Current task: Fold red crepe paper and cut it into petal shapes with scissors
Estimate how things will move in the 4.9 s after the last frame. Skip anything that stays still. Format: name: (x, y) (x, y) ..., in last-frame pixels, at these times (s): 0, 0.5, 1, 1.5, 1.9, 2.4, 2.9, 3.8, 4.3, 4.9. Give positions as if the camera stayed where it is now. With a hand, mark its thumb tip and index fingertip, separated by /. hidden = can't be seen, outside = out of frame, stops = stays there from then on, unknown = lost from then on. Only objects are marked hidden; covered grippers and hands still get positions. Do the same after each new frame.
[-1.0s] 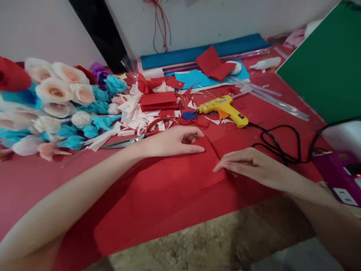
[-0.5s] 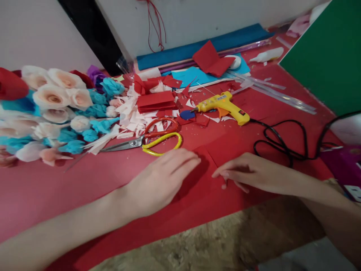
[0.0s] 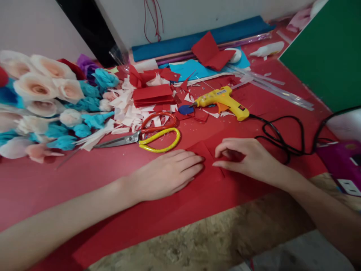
long red crepe paper strip: (169, 197) (174, 197) (175, 198) (168, 184) (172, 187) (173, 187) (174, 186) (172, 186) (169, 197) (168, 187)
left hand: (193, 178)/(203, 167) (192, 177)/(202, 167) (193, 177)/(203, 168) (208, 236)/(211, 238) (195, 186)/(207, 178) (205, 190)/(221, 178) (207, 195)/(222, 174) (207, 196)/(220, 175) (199, 172)/(219, 158) (199, 162)/(208, 157)
right hand: (213, 166)/(218, 161) (220, 181)/(224, 155) (223, 184)/(223, 157) (212, 164)/(210, 166) (216, 170)/(204, 148) (223, 180)/(206, 148) (211, 159)/(220, 143) (202, 142)/(216, 137) (213, 129)/(217, 132) (218, 153)/(220, 154)

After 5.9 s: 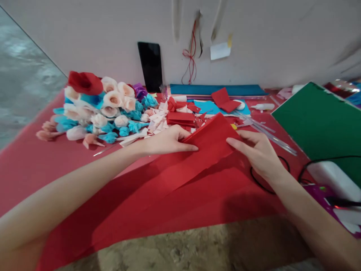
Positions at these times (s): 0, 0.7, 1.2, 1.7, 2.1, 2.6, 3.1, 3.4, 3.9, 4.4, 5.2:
long red crepe paper strip: (178, 166) (205, 143) (194, 123) (187, 129) (188, 134) (179, 126) (179, 123) (179, 112) (179, 95) (128, 66) (174, 149)
left hand: (198, 149)/(193, 152) (190, 176)/(200, 176) (106, 53)/(160, 74) (161, 98)/(166, 89) (161, 104)/(163, 98) (147, 80)/(165, 86) (173, 107)/(176, 108) (157, 92)/(167, 106) (176, 120)/(181, 125) unknown
right hand: (227, 140)/(224, 141) (216, 86)/(209, 79) (201, 140)/(192, 131) (208, 109)/(186, 112) (194, 101)/(190, 97) (207, 89)/(188, 101) (199, 71)/(188, 66) (195, 66)/(186, 77) (187, 15)/(180, 51) (196, 164)/(181, 130) (192, 128)/(184, 128)

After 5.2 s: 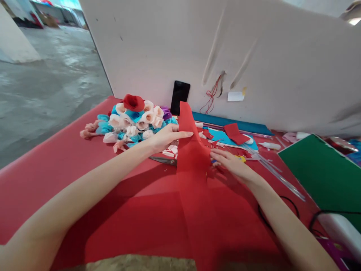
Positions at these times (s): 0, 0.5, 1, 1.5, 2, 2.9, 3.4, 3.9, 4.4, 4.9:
long red crepe paper strip: (193, 169) (196, 159) (202, 158) (203, 155) (207, 174) (196, 165) (196, 159) (196, 171) (229, 185) (203, 202)
left hand: (193, 134)/(193, 137) (196, 133)/(195, 138) (199, 137)/(202, 141) (200, 136)/(205, 138) (200, 138)/(208, 137) (191, 118)/(202, 126) (202, 139)/(203, 136) (204, 134)/(206, 138) (195, 194)/(213, 168) unknown
right hand: (211, 154)/(201, 152) (210, 140)/(205, 132) (218, 137)/(213, 126) (223, 139)/(220, 134) (227, 143)/(222, 141) (230, 136)/(223, 137) (220, 158)/(219, 130) (218, 159)/(207, 140) (294, 159)/(282, 163) (279, 172)/(281, 178)

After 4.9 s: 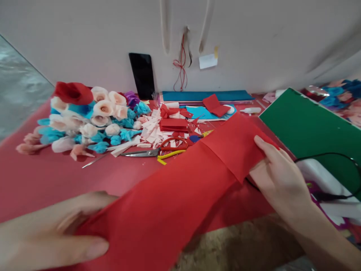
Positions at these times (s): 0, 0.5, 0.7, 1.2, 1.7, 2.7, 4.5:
long red crepe paper strip: (180, 188) (180, 193) (190, 194) (193, 194) (191, 197) (188, 201) (185, 204)
right hand: (255, 135)/(256, 142) (229, 150)/(224, 148) (227, 153)/(220, 152) (227, 154)/(222, 160) (227, 154)/(225, 162) (227, 154)/(222, 159) (213, 173)/(206, 161)

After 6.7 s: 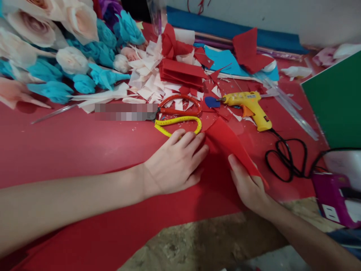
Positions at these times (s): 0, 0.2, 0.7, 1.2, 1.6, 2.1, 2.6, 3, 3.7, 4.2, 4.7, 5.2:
long red crepe paper strip: (180, 196) (180, 196) (179, 198) (181, 198) (179, 198) (176, 201) (175, 200) (179, 187) (173, 194) (174, 192) stops
left hand: (202, 166)/(203, 149) (203, 166)/(202, 147) (205, 174)/(207, 165) (203, 168)/(204, 146) (204, 174)/(210, 165) (206, 177)/(216, 172) (206, 180)/(213, 180) (181, 207)/(194, 206) (166, 204)/(181, 192) (169, 208)/(182, 191) (168, 206)/(186, 186) (168, 207)/(183, 187)

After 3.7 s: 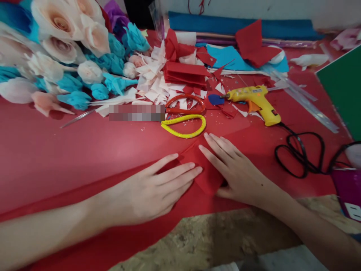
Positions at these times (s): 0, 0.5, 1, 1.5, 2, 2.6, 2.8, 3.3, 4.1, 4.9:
long red crepe paper strip: (180, 188) (181, 186) (182, 186) (182, 185) (183, 183) (190, 181) (187, 186) (192, 184) (189, 182) (192, 178)
left hand: (174, 197)/(188, 187) (177, 201)/(189, 185) (176, 199)/(193, 181) (177, 200)/(190, 182) (176, 200)/(190, 181) (193, 181)/(198, 175) (209, 170)/(213, 150) (209, 170)/(215, 146) (219, 186)/(226, 162) (202, 202)/(214, 173)
right hand: (213, 182)/(199, 148) (210, 201)/(201, 175) (214, 194)/(204, 184) (213, 195)/(199, 181) (215, 177)/(218, 144) (225, 158)/(221, 144) (227, 158)/(221, 143) (246, 167)/(246, 170) (244, 159)/(232, 149) (245, 156)/(233, 149)

